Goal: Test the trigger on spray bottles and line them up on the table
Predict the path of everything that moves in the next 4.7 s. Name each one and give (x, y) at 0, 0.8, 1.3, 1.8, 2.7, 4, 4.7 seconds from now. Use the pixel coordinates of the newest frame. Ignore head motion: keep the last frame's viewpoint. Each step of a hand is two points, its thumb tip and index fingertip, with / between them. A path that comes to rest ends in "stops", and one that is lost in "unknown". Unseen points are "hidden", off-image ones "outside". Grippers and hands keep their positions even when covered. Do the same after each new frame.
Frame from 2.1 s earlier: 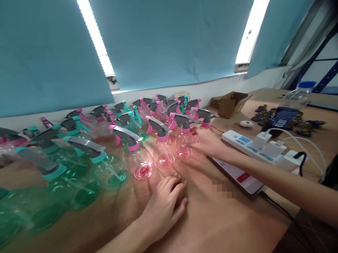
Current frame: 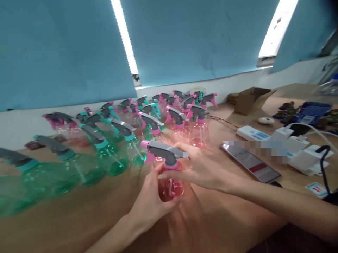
pink spray bottle: (171, 176) (140, 190) (142, 188) (144, 185) (143, 186) (161, 177) (159, 179)
left hand: (180, 193)/(172, 164) (139, 225)/(138, 189) (136, 222)/(138, 191) (136, 221)/(137, 191) (135, 218)/(138, 193) (154, 203)/(158, 186) (151, 200)/(154, 183)
right hand: (165, 175)/(170, 163) (137, 181)/(121, 172) (139, 180)/(150, 174) (141, 177)/(131, 174) (136, 177)/(136, 173) (157, 169)/(156, 169) (157, 171)/(162, 169)

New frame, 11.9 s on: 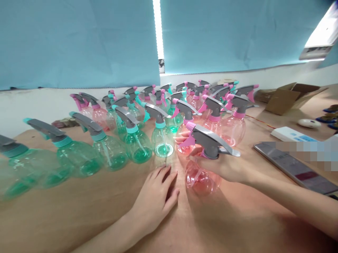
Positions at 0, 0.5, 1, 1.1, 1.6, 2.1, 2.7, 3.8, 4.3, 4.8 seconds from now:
pink spray bottle: (204, 169) (203, 170) (206, 169) (206, 168) (205, 162) (224, 161) (262, 117) (254, 124) stops
left hand: (175, 188)/(179, 173) (174, 189)/(179, 173) (173, 189)/(179, 173) (173, 189)/(179, 173) (174, 187)/(178, 174) (187, 186)/(190, 172) (232, 174)/(233, 163) (240, 168)/(241, 156) (179, 189)/(184, 178) (36, 239)/(47, 214)
right hand: (199, 160)/(192, 155) (198, 162)/(194, 159) (202, 157)/(215, 156) (202, 158)/(208, 157) (191, 161)/(190, 140) (233, 155)/(235, 155) (273, 107)/(269, 107) (273, 136)/(269, 130) (182, 179)/(173, 170) (77, 221)/(60, 217)

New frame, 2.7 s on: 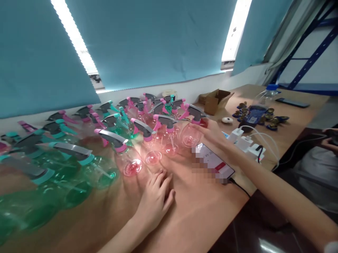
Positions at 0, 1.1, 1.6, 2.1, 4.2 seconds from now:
left hand: (171, 190)/(174, 178) (180, 180)/(181, 168) (121, 228)/(128, 212) outside outside/(68, 240)
right hand: (191, 125)/(192, 123) (193, 150)/(193, 144) (117, 220)/(108, 214) outside outside

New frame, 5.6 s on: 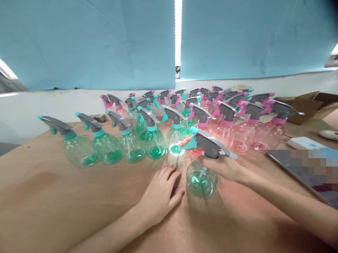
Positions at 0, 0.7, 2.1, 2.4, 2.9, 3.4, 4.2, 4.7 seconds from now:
right hand: (199, 159)/(198, 156) (194, 159)/(182, 139) (197, 159)/(182, 142) (201, 161)/(185, 150) (204, 159)/(198, 152) (199, 157)/(184, 145) stops

